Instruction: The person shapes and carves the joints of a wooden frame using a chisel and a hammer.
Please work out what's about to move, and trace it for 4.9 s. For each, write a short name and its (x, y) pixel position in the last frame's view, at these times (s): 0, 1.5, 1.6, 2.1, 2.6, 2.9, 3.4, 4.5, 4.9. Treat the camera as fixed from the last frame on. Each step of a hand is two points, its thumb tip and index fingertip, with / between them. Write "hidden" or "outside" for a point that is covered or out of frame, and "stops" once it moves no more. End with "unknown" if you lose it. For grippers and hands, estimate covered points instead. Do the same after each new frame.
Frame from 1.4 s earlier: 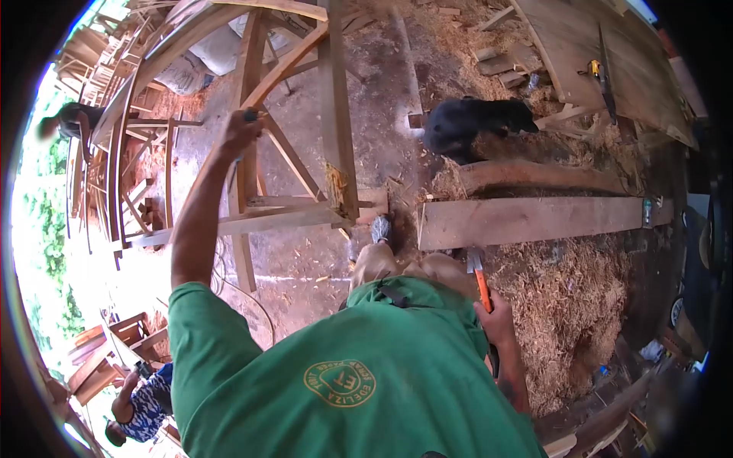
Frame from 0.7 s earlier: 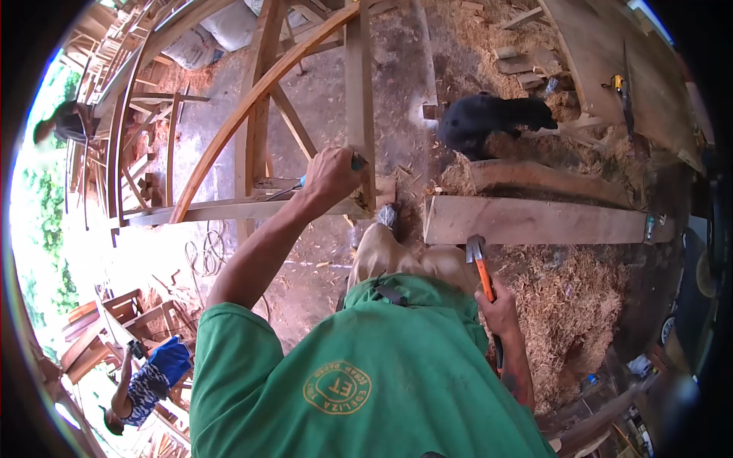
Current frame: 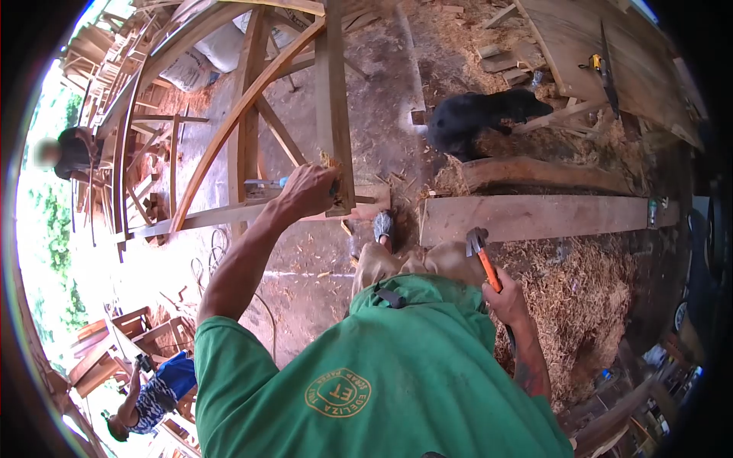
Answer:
claw hammer with orange and black handle: (491, 275) (495, 279) (499, 281) (497, 280) (491, 232) (481, 207) (509, 277) (487, 258) (444, 248)
chisel with blue and black handle: (292, 182) (317, 156) (321, 156) (315, 156) (274, 161) (362, 188) (392, 211) (391, 184) (392, 184)
left hand: (332, 185)/(331, 182) (328, 163)/(317, 159) (333, 166)/(320, 160) (316, 157)/(308, 151) (230, 137)/(232, 133) (395, 204)/(391, 187) (425, 220)/(439, 205) (430, 175)/(418, 180) (427, 179)/(420, 177)
right hand: (485, 283)/(490, 267) (490, 286)/(493, 268) (494, 288)/(497, 270) (493, 286)/(495, 270) (485, 242)/(486, 221) (471, 219)/(473, 194) (499, 286)/(502, 281) (455, 245)/(457, 247) (429, 245)/(432, 244)

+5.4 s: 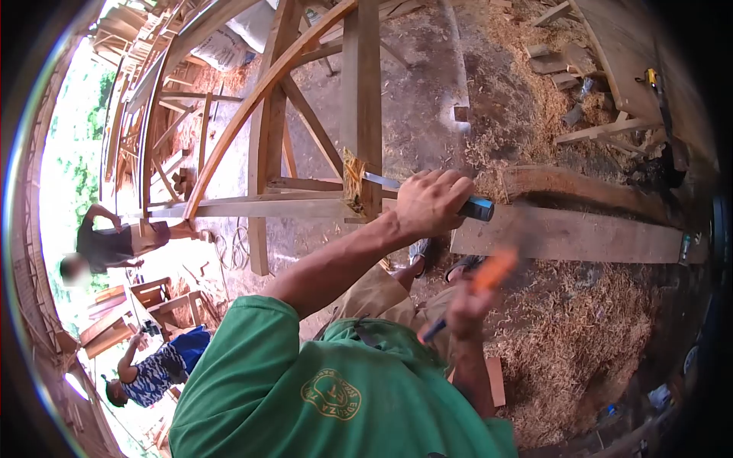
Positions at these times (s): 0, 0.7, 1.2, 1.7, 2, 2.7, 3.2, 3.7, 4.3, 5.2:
claw hammer with orange and black handle: (487, 277) (533, 293) (530, 290) (461, 301) (458, 302) (449, 294) (512, 315) (519, 317) (532, 308) (374, 151)
chisel with blue and black handle: (424, 194) (422, 203) (419, 204) (410, 213) (411, 206) (407, 205) (392, 200) (257, 154) (283, 155) (308, 150)
left hand: (458, 201)/(461, 189) (461, 222)/(465, 202) (459, 226)/(461, 207) (442, 229)/(450, 214) (440, 230)/(450, 210) (435, 217)/(437, 207) (423, 217)/(418, 204) (250, 120)/(246, 122) (303, 136)/(302, 138) (337, 121)/(331, 121)
right hand: (471, 277)/(473, 273) (506, 288)/(511, 286) (505, 281)/(507, 287) (454, 301)/(457, 306) (442, 304)/(449, 301) (433, 288)/(443, 276) (491, 312)/(492, 316) (499, 309)/(505, 312) (515, 297)/(519, 299) (419, 175)/(416, 149)

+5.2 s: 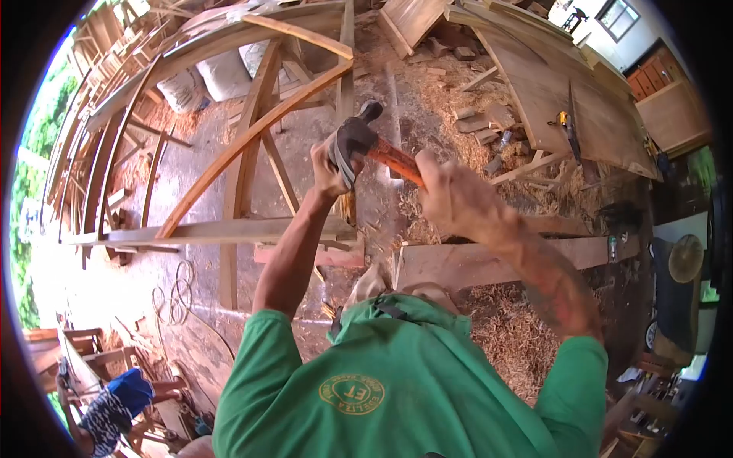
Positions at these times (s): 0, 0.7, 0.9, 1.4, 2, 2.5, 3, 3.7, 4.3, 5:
claw hammer with orange and black handle: (401, 164) (423, 157) (391, 146) (417, 128) (390, 114) (390, 111) (401, 144) (447, 255) (465, 296) (449, 301)
chisel with blue and black handle: (336, 167) (328, 155) (344, 160) (326, 144) (303, 146) (333, 154) (312, 128) (394, 230) (405, 235) (402, 232)
left hand: (365, 147)/(356, 148) (343, 134)/(338, 141) (360, 148)/(352, 143) (333, 120)/(330, 130) (300, 113)/(299, 123) (355, 138)/(347, 146) (326, 120)/(324, 123) (418, 244)/(430, 228) (429, 254)/(433, 239) (423, 245)/(428, 234)
right hand: (430, 177)/(427, 163) (432, 175)/(439, 161) (403, 169)/(413, 156) (422, 149)/(428, 138) (402, 138)/(407, 129) (407, 142)/(419, 123) (427, 171)/(428, 157) (443, 265)/(446, 261) (454, 303)/(454, 302) (433, 299)/(437, 284)

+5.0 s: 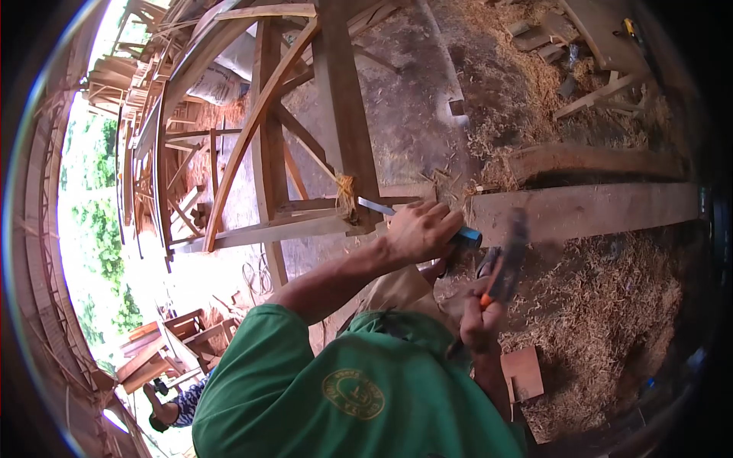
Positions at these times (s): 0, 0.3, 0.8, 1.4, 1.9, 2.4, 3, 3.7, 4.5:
claw hammer with orange and black handle: (488, 298) (487, 297) (502, 295) (464, 284) (492, 280) (526, 312) (510, 306) (506, 322) (547, 299)
chisel with blue and black handle: (417, 221) (415, 223) (413, 215) (410, 211) (409, 227) (334, 167) (342, 183) (323, 167) (326, 177)
left hand: (448, 233)/(451, 221) (445, 235)/(449, 226) (443, 228)/(444, 220) (448, 220)/(441, 207) (430, 237)/(433, 231) (350, 190)/(332, 177) (338, 192)/(328, 188) (335, 181)/(324, 180) (330, 184)/(325, 177)
right hand: (468, 294)/(476, 274) (461, 300)/(469, 272) (482, 295)/(486, 298) (465, 282)/(464, 285) (474, 279)/(476, 281) (508, 311)/(511, 313) (496, 306)/(495, 304) (489, 324)/(493, 324) (532, 305)/(538, 300)

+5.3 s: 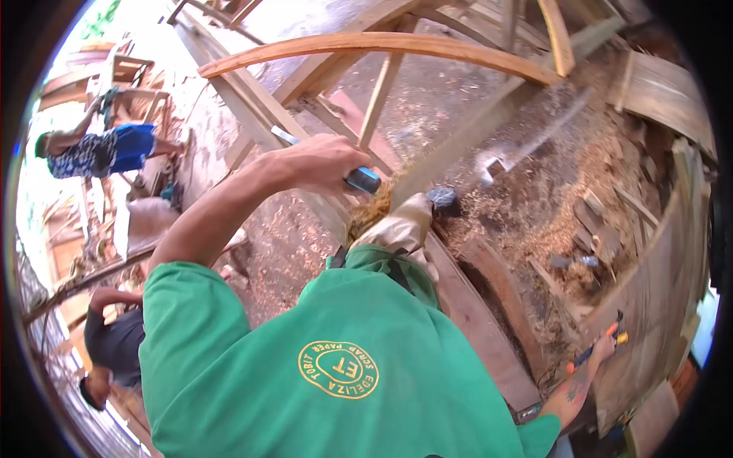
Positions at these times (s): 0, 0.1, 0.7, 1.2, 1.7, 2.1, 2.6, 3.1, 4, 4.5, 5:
chisel with blue and black handle: (330, 163) (313, 136) (458, 295) (405, 299) (392, 282) (385, 276) (392, 275) (390, 270) (390, 269) (385, 280) (406, 344)
left hand: (352, 183)/(352, 173) (344, 161)/(346, 149) (447, 348)/(466, 349) (372, 227)/(361, 186) (322, 162)/(314, 149) (285, 119)/(240, 109) (282, 123)/(242, 107) (282, 120)/(246, 103) (280, 123)/(247, 106) (334, 144)/(325, 111) (378, 194)/(371, 188)
right hand: (603, 327)/(600, 329) (598, 334)/(598, 331) (485, 317)/(466, 295) (399, 310)/(403, 297) (401, 289)/(385, 290) (387, 286)/(385, 283) (387, 289)/(392, 288) (384, 287)/(399, 271) (384, 288)/(397, 275) (378, 300)/(392, 281) (395, 363)/(415, 349)

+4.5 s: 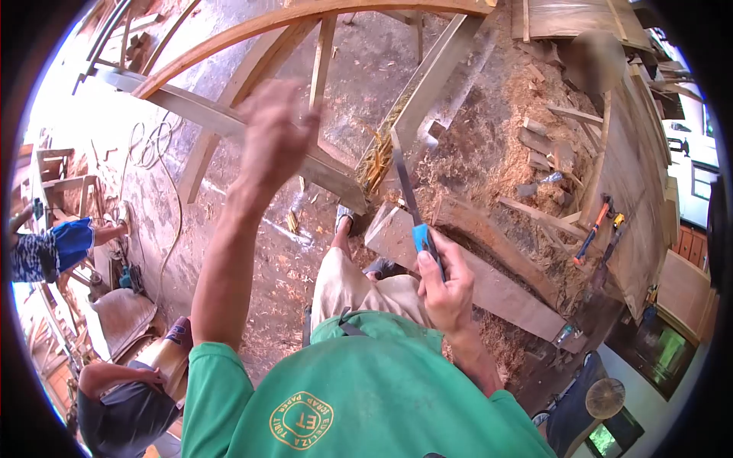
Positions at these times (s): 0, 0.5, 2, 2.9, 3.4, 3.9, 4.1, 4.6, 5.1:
chisel with blue and black handle: (419, 229) (464, 291) (500, 313) (531, 296) (556, 152) (499, 84) (474, 83) (413, 72) (412, 59)
left hand: (316, 106)/(296, 77) (372, 149)/(361, 148) (371, 144)/(375, 147) (363, 170)/(357, 168) (348, 148)/(330, 111) (323, 61)/(323, 55) (462, 84)/(464, 51) (446, 34)/(396, 32) (399, 9)/(384, 28)
right hand: (424, 251)/(425, 229) (464, 316)/(472, 294) (497, 332)/(508, 312) (527, 311)/(531, 295) (557, 173)/(555, 160) (521, 109)/(515, 78) (508, 103)/(489, 74) (446, 51)/(423, 52) (433, 28)/(427, 27)

